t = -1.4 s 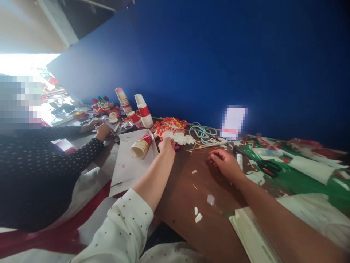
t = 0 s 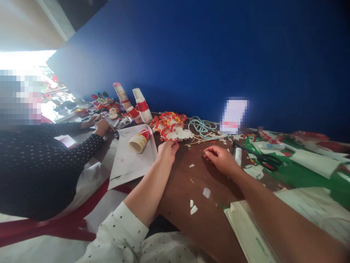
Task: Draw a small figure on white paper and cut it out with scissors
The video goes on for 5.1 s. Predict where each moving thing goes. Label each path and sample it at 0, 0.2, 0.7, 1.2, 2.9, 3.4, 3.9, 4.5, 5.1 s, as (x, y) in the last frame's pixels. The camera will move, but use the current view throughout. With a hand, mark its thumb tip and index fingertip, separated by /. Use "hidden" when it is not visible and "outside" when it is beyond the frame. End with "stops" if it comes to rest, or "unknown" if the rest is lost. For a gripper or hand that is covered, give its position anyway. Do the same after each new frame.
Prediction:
left hand: (174, 142)/(173, 138) (172, 144)/(170, 139) (174, 145)/(172, 136) (186, 137)/(185, 129) unknown
right hand: (206, 152)/(204, 153) (206, 153)/(204, 153) (206, 153)/(203, 153) (205, 154)/(203, 154) (205, 154)/(203, 154) (205, 154)/(203, 155) (205, 154)/(202, 154) (205, 153)/(203, 153) (223, 139)/(221, 138)

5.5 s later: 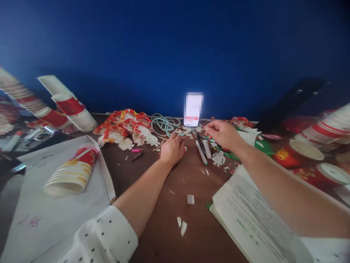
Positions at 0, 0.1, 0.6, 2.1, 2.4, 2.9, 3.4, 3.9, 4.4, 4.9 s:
white glue tube: (207, 149) (207, 149) (207, 143) (230, 131) (222, 135) (218, 139) (242, 125) (251, 122) (239, 125) (221, 132)
left hand: (183, 142)/(184, 140) (183, 143)/(184, 141) (185, 146)/(187, 145) (165, 131)/(164, 128) (178, 139)/(180, 136) (198, 158)/(200, 157) (197, 158)/(199, 158) (196, 157)/(199, 158) (197, 157)/(200, 158) (195, 161)/(200, 162)
right hand: (205, 130)/(205, 132) (206, 141)/(208, 142) (209, 146)/(207, 143) (220, 133)/(224, 133) (212, 138)/(215, 137) (209, 141)/(210, 139) (233, 126)/(238, 118) (243, 123)/(248, 117) (233, 128)/(234, 124) (217, 134)/(219, 135)

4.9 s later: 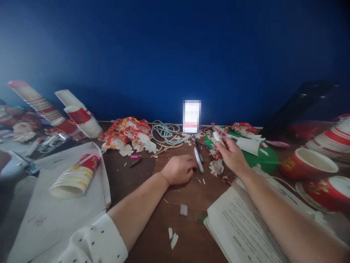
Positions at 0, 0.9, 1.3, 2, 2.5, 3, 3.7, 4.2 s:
white glue tube: (218, 139) (215, 141) (216, 142) (241, 142) (247, 142) (242, 146) (238, 152) (238, 152)
right hand: (215, 142)/(216, 142) (210, 146)/(211, 148) (216, 142)/(216, 142) (239, 144)/(239, 144) (245, 144)/(247, 144) (241, 147)/(242, 148) (260, 139)/(264, 132) (256, 145)/(259, 137)

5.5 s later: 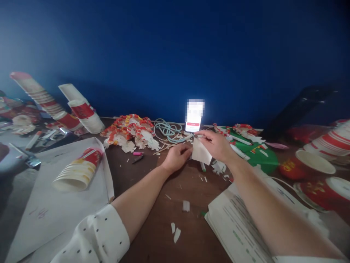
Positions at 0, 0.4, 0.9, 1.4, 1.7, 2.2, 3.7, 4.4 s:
white paper cup piece with red back: (201, 151) (197, 153) (189, 144) (189, 145) (188, 146) (189, 145) (192, 155) (189, 149)
left hand: (191, 149)/(191, 151) (191, 148)/(191, 152) (184, 140)/(181, 147) (187, 143)/(185, 146) (189, 143)/(188, 145) (188, 141)/(185, 148) (187, 144)/(186, 151) (181, 142)/(183, 147)
right hand: (200, 138)/(194, 133) (196, 141)/(192, 136) (192, 144)/(194, 146) (191, 144)/(193, 147) (191, 142)/(192, 147) (193, 141)/(193, 150) (196, 142)/(194, 142) (195, 143)/(193, 137)

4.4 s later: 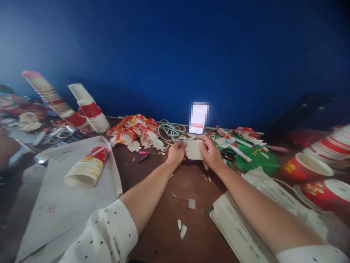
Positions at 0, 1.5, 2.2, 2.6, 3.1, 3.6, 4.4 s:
white paper cup piece with red back: (194, 150) (195, 153) (198, 145) (197, 141) (198, 154) (188, 146) (189, 146)
black-handled scissors: (228, 154) (228, 154) (222, 157) (219, 159) (221, 151) (225, 149) (225, 152)
left hand: (187, 142)/(188, 147) (186, 145)/(187, 149) (190, 145)/(191, 144) (191, 144)/(190, 143) (196, 147)/(191, 145) (189, 145)/(186, 144) (187, 143)/(184, 143)
right hand: (200, 144)/(198, 138) (228, 158)/(228, 157) (220, 163)/(223, 164) (217, 169)/(218, 166) (223, 159)/(225, 161) (220, 154)/(223, 158) (204, 127)/(201, 128)

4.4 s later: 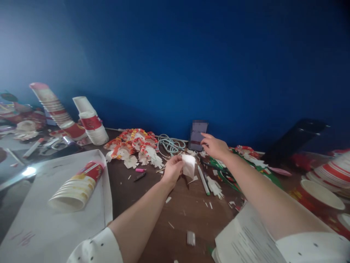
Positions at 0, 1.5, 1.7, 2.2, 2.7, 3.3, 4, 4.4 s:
white paper cup piece with red back: (189, 165) (191, 165) (200, 174) (207, 185) (194, 165) (197, 165) (195, 167) (195, 168)
white cut-out paper figure: (215, 188) (232, 188) (242, 182) (242, 187) (203, 181) (202, 174) (197, 182) (196, 183)
left hand: (186, 162)/(183, 161) (185, 164)/(182, 162) (191, 165)/(189, 166) (198, 177)/(195, 175) (189, 164)/(185, 163) (192, 163)/(187, 163) (195, 166)/(193, 165) (194, 165)/(193, 166)
right hand: (204, 145)/(201, 146) (219, 177)/(225, 179) (225, 168)/(236, 174) (223, 164)/(231, 173) (200, 167)/(201, 169) (199, 165)/(204, 158) (196, 167)/(197, 166) (194, 168)/(195, 165)

